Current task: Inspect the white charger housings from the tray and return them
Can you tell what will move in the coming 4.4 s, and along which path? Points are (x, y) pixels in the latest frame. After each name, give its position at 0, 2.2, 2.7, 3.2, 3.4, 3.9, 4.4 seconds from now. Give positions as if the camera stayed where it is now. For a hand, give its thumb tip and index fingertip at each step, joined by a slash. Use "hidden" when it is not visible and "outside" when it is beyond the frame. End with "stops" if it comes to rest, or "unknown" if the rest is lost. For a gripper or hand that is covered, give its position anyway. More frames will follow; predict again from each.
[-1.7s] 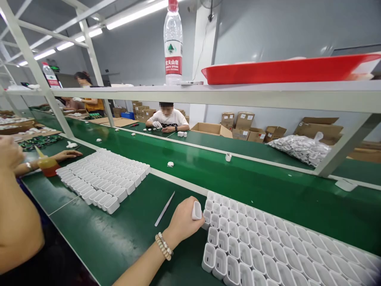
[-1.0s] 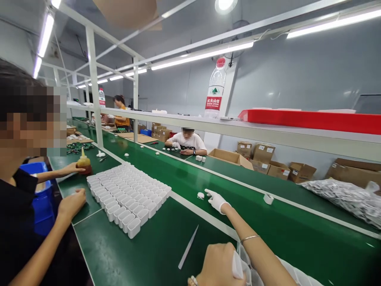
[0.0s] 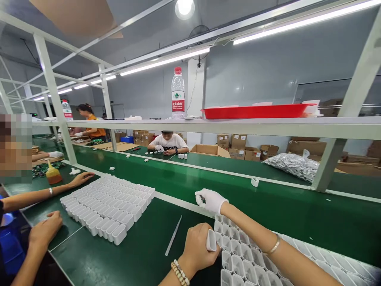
white charger housing: (211, 240) hidden hidden hidden (227, 267) outside (238, 285)
white circuit board insert: (201, 199) hidden outside hidden (377, 233) (277, 260) (266, 254)

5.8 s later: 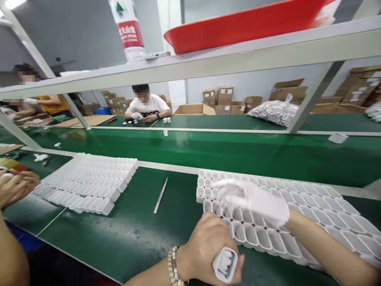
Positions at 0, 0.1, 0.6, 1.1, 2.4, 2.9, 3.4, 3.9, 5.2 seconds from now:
white charger housing: (225, 265) (227, 271) (198, 230) (219, 229) (253, 241) (252, 249) (252, 248) (259, 257) (246, 249)
white circuit board insert: (226, 263) (228, 271) (198, 229) (219, 229) (253, 241) (252, 249) (250, 247) (259, 257) (246, 249)
metal tweezers: (161, 195) (161, 195) (165, 195) (169, 194) (222, 221) (231, 229) (241, 239) (249, 245) (233, 231)
left hand: (238, 257)/(235, 258) (241, 264)/(237, 268) (216, 231)/(216, 220) (238, 256)/(235, 211) (212, 222)/(211, 227) unknown
right hand: (211, 204)/(204, 192) (190, 183)/(196, 192) unknown

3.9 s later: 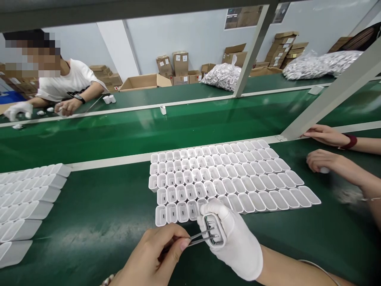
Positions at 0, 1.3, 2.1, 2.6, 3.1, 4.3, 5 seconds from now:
white charger housing: (213, 230) (204, 223) (208, 232) (205, 233) (214, 239) (207, 234) (208, 235)
white circuit board insert: (213, 230) (204, 223) (207, 233) (203, 234) (214, 240) (208, 235) (208, 235)
metal tweezers: (195, 239) (176, 234) (183, 233) (184, 232) (189, 238) (179, 240) hidden
left hand: (188, 237)/(188, 255) (163, 236)/(165, 256) (171, 236)/(175, 247) (173, 236)/(176, 248) (181, 235)/(182, 258) (174, 235)/(171, 260) unknown
right hand: (211, 231)/(202, 220) (197, 234)/(196, 225) (212, 225)/(201, 221) (214, 223)/(200, 221) (207, 241)/(209, 239) (196, 248)/(192, 222) (188, 252)/(189, 228)

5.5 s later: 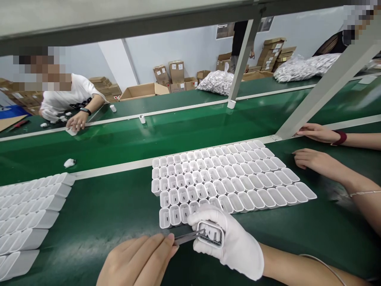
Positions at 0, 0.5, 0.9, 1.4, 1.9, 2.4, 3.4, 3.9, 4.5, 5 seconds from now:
white charger housing: (210, 234) (211, 226) (223, 222) (187, 150) (202, 146) (221, 142) stops
white circuit board insert: (210, 234) (211, 225) hidden hidden hidden hidden hidden hidden hidden hidden
metal tweezers: hidden (174, 229) (156, 199) (134, 181) (128, 195) (122, 207) stops
white charger housing: (155, 186) (155, 186) (155, 186) (155, 186) (155, 186) (160, 191) (148, 215) (149, 216) (156, 220) (167, 228)
white circuit board insert: (70, 163) (70, 163) (70, 163) (70, 163) (70, 163) (70, 163) (151, 229) (161, 221) (160, 225) (166, 234)
right hand: (193, 255)/(190, 225) (196, 250)/(188, 210) (209, 192)/(207, 208) (190, 133)/(191, 135) (183, 140)/(185, 135) (112, 162)/(116, 157) (175, 216)/(167, 217) (181, 215)/(181, 223) (169, 218)/(165, 192) (163, 229)/(156, 195)

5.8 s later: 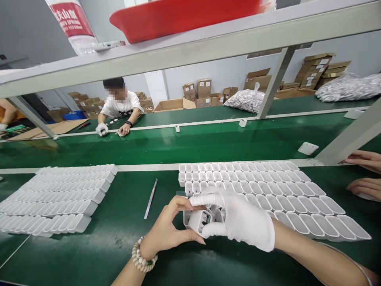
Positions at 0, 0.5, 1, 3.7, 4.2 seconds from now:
white charger housing: (199, 222) (198, 226) (202, 236) (231, 145) (231, 145)
white circuit board insert: (204, 222) (206, 222) (203, 236) hidden hidden
left hand: (207, 244)/(192, 211) (205, 250)/(186, 215) (200, 258)/(184, 219) (172, 201)/(172, 190) (169, 196)/(170, 182)
right hand: (199, 236)/(196, 232) (197, 235)/(187, 225) (194, 228)/(193, 233) unknown

